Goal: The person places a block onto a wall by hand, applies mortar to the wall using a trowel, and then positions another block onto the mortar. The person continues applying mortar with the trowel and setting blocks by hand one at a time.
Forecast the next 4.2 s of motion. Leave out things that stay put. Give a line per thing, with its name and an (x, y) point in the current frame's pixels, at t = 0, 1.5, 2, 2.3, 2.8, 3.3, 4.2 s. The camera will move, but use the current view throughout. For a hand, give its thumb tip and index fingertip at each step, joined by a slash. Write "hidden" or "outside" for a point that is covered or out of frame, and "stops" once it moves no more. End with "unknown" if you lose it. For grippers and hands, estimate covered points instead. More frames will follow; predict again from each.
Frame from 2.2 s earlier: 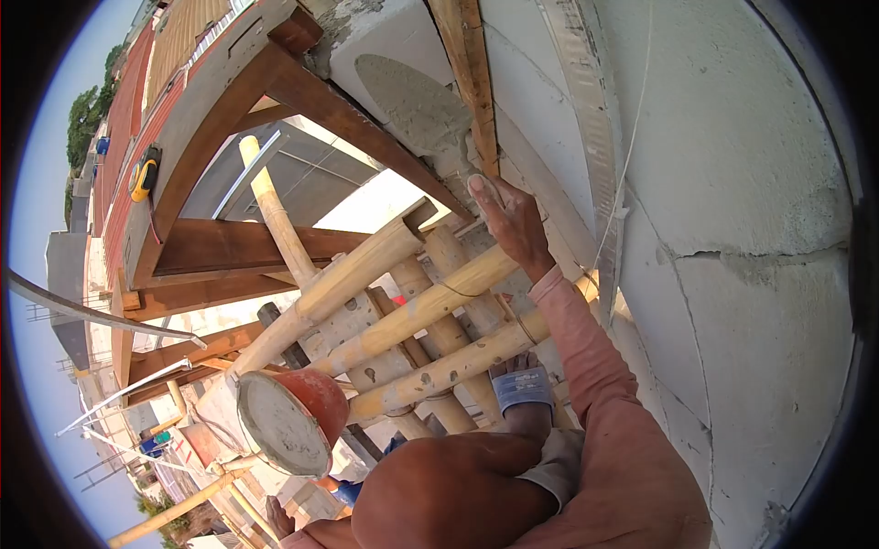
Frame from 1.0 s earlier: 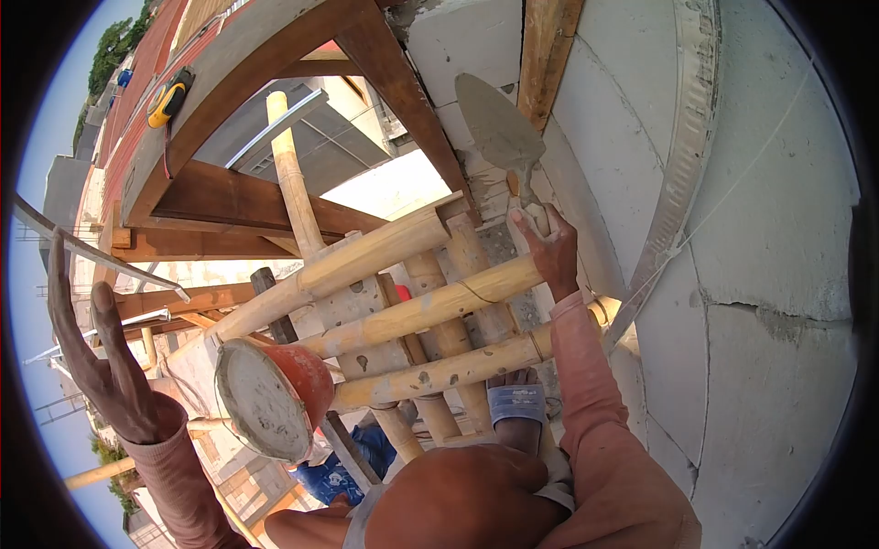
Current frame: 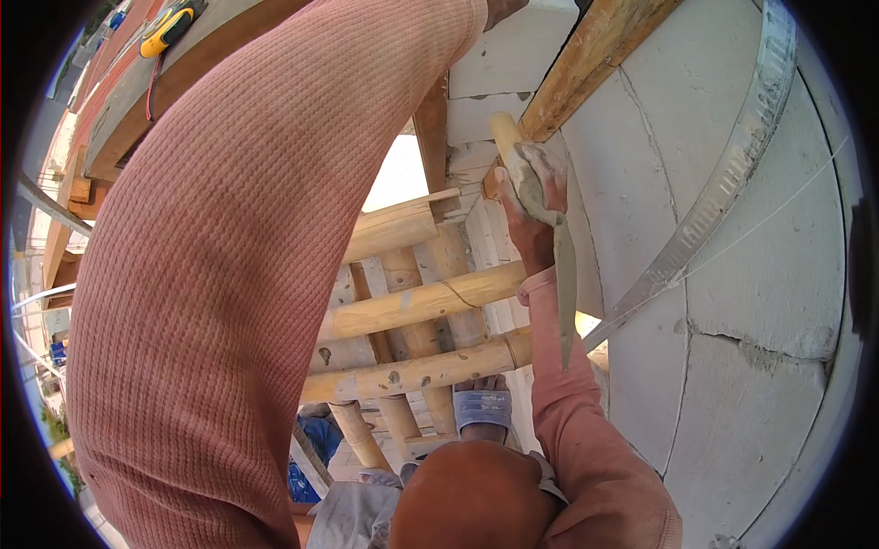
steel trowel with wooden handle: (556, 226) (513, 213) (502, 181) (496, 167) (488, 148) (529, 172) (602, 121)
right hand: (500, 175)/(523, 149) (473, 251)/(473, 246) unknown

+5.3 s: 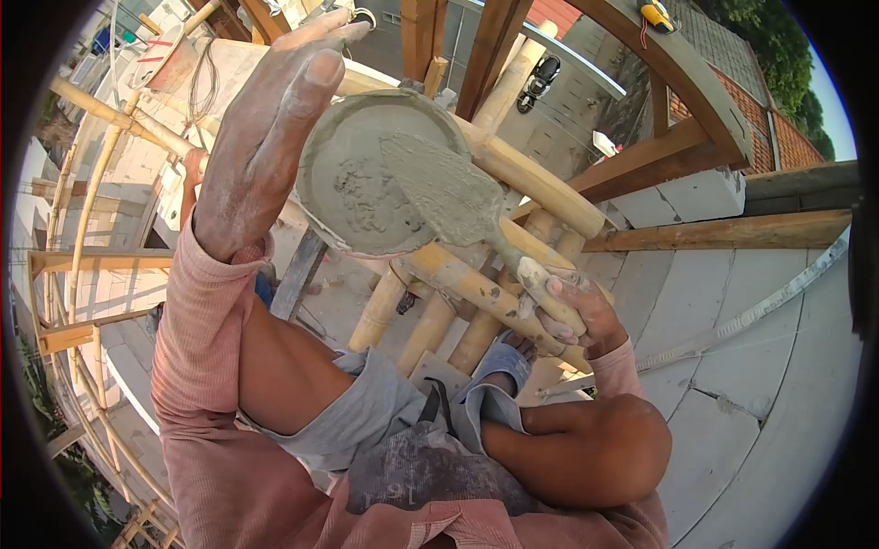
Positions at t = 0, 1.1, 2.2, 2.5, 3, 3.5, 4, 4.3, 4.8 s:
steel trowel with wooden handle: (481, 220) (564, 211) (499, 164) (513, 161) (520, 160) (528, 167) (524, 169) (521, 169) (515, 170)
left hand: (327, 59)/(356, 28) (329, 79)/(319, 50) (281, 110)/(283, 95) (296, 105)/(296, 88) (314, 94)/(309, 80) (334, 109)/(335, 94) (322, 122)/(314, 114) (317, 122)/(314, 114) (314, 123)/(312, 114)
right hand: (555, 278)/(527, 279) (624, 302)/(639, 238) (593, 213)/(600, 173) (596, 213)/(603, 170) (596, 209)/(587, 168) (591, 219)/(583, 171) (582, 206)/(575, 171) (581, 208)/(572, 167) (582, 217)/(571, 168)

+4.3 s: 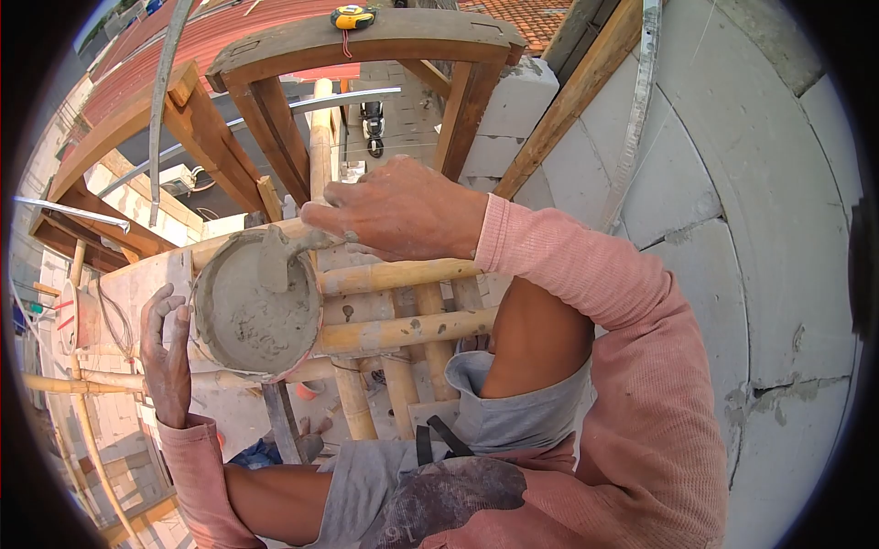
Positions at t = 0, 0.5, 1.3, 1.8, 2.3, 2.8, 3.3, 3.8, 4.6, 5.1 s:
steel trowel with wooden handle: (291, 246) (291, 249) (290, 248) (289, 247) (289, 245) (287, 246) (279, 251) (267, 253) (281, 282) (353, 297)
right hand: (357, 229)/(322, 212) (370, 232)/(322, 213) (372, 233)/(321, 210) (371, 236)/(319, 208) (369, 233)/(320, 208) (367, 228)/(321, 207) (350, 241)/(315, 215) (332, 228)/(298, 185) (316, 205)/(303, 202) (412, 294)/(398, 270)

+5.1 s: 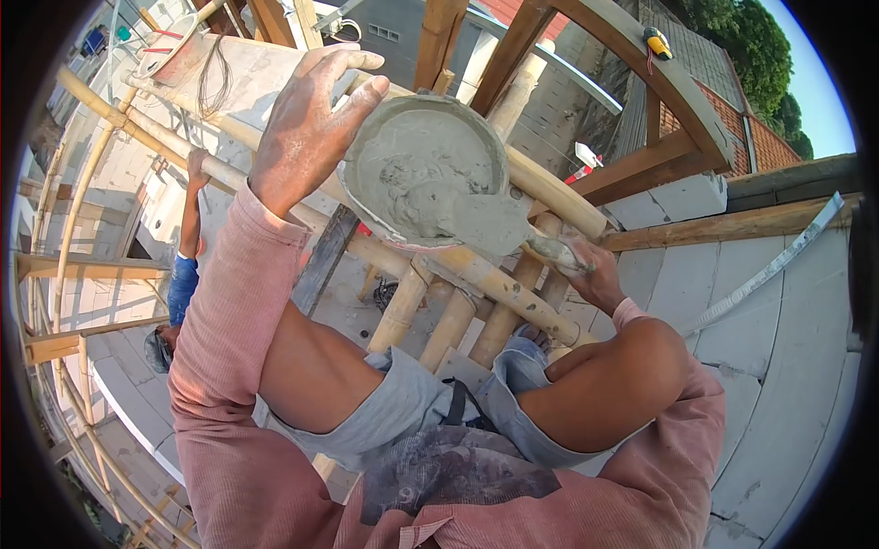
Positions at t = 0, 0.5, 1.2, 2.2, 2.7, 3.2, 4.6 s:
steel trowel with wooden handle: (505, 231) (495, 218) (501, 220) (607, 192) (741, 238) (726, 236) (656, 199)
left hand: (381, 86)/(368, 61) (409, 89)/(389, 56) (401, 74)/(379, 49) (386, 81)/(367, 62) (379, 86)/(369, 68) (381, 93)/(370, 76) (302, 152)/(284, 137)
right hand: (556, 267)/(560, 241) (521, 267)/(533, 253) (523, 261)/(537, 246) (594, 242)/(610, 238) (704, 266)/(709, 276) (695, 269)/(705, 280) (647, 226)/(636, 223)

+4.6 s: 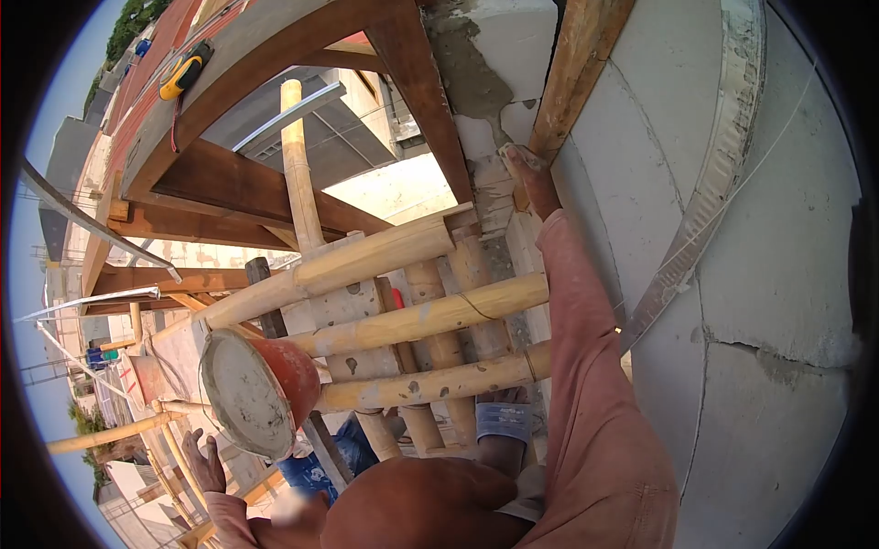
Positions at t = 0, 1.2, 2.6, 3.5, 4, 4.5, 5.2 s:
steel trowel with wooden handle: (488, 103) (513, 91) (502, 85) (523, 168) (319, 318) (362, 406) (209, 379)
left hand: (208, 439)/(199, 434) (211, 444)/(203, 439) (211, 445)/(203, 438) (210, 452)/(202, 445) (188, 437)/(176, 423) (192, 447)/(174, 428) (179, 436)/(162, 415)
right hand: (511, 149)/(502, 153) (528, 158)/(520, 163) (526, 138)/(523, 141) (543, 225)/(557, 227) (378, 367)/(390, 367) (426, 460)/(425, 419) (159, 345)/(150, 355)

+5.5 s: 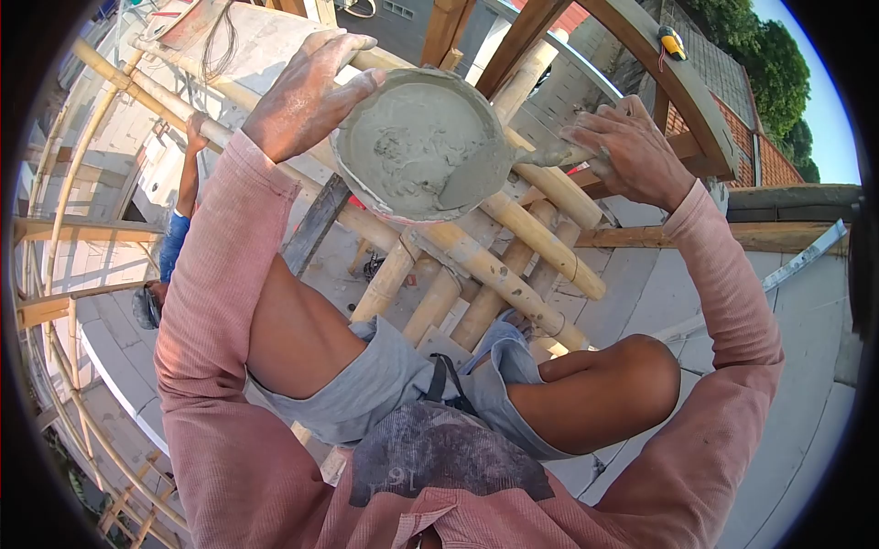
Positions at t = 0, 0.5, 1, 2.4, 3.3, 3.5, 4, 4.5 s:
steel trowel with wooden handle: (508, 161) (505, 204) (638, 214) (723, 208) (699, 215) (714, 211) (734, 210) (720, 231)
left hand: (380, 76)/(354, 37) (376, 83)/(354, 52) (362, 83)/(351, 55) (349, 87)/(341, 61) (346, 93)/(336, 68) stops
right hand: (601, 160)/(573, 129) (531, 247)/(542, 222) (616, 264)/(632, 251) (737, 233)/(744, 245) (719, 254)/(717, 242) (728, 251)/(728, 237) (747, 255)/(755, 245) (729, 272)/(739, 270)

